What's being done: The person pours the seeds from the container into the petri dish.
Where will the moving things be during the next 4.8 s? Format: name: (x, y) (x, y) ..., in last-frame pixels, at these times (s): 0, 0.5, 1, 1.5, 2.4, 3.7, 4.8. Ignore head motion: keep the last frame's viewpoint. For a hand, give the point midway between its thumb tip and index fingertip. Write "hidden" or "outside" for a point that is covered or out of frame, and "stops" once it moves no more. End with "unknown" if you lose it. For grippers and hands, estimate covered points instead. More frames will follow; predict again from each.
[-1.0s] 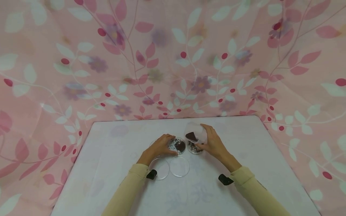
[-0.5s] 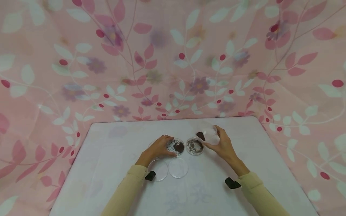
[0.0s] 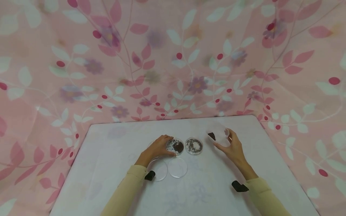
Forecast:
clear plastic seed container: (218, 135) (222, 139) (222, 141) stops
right hand: (220, 138) (224, 143) (225, 144) (225, 145) (225, 136) (177, 166) (177, 167)

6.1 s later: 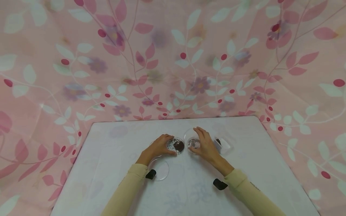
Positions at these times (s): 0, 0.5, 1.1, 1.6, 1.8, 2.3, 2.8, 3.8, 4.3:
clear petri dish lid: (193, 139) (194, 137) (192, 138) (189, 139) (188, 139) (186, 140) (183, 141) (180, 142) (178, 144)
right hand: (190, 139) (191, 137) (188, 139) (186, 140) (185, 140) (182, 141) (179, 142) (176, 142) (175, 144)

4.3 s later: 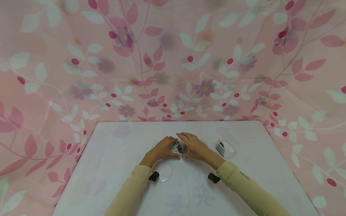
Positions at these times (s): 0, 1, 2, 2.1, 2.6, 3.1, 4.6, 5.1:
left hand: (178, 149) (174, 149) (162, 149) (161, 149) (158, 151) stops
right hand: (179, 146) (174, 149) (172, 151) (172, 151) (172, 151) (172, 152) (192, 138) (225, 137)

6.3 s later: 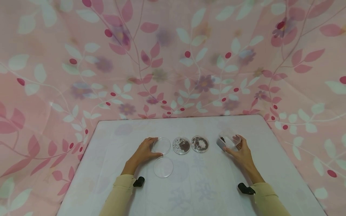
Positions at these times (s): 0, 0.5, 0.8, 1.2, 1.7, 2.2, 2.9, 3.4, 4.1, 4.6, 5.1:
clear plastic seed container: (228, 140) (225, 138) (221, 134) (215, 130) (205, 128) (193, 128) (180, 132) (173, 133) (170, 134) stops
right hand: (230, 142) (227, 139) (222, 135) (217, 131) (205, 129) (193, 129) (180, 134) (173, 135) (170, 136) stops

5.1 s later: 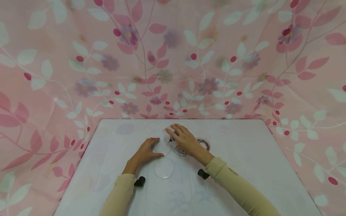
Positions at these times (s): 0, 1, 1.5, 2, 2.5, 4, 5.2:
clear plastic seed container: (171, 135) (170, 135) (170, 134) (170, 135) (170, 135) (179, 133) (208, 133)
right hand: (170, 136) (169, 135) (169, 135) (169, 135) (169, 136) (181, 134) (208, 133)

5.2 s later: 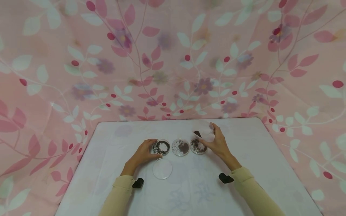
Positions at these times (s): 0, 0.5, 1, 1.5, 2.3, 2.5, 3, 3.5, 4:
clear plastic seed container: (204, 132) (216, 137) (220, 139) stops
right hand: (205, 132) (217, 137) (222, 141) (223, 143) (223, 144) (224, 143) (224, 143) (222, 138) (200, 134)

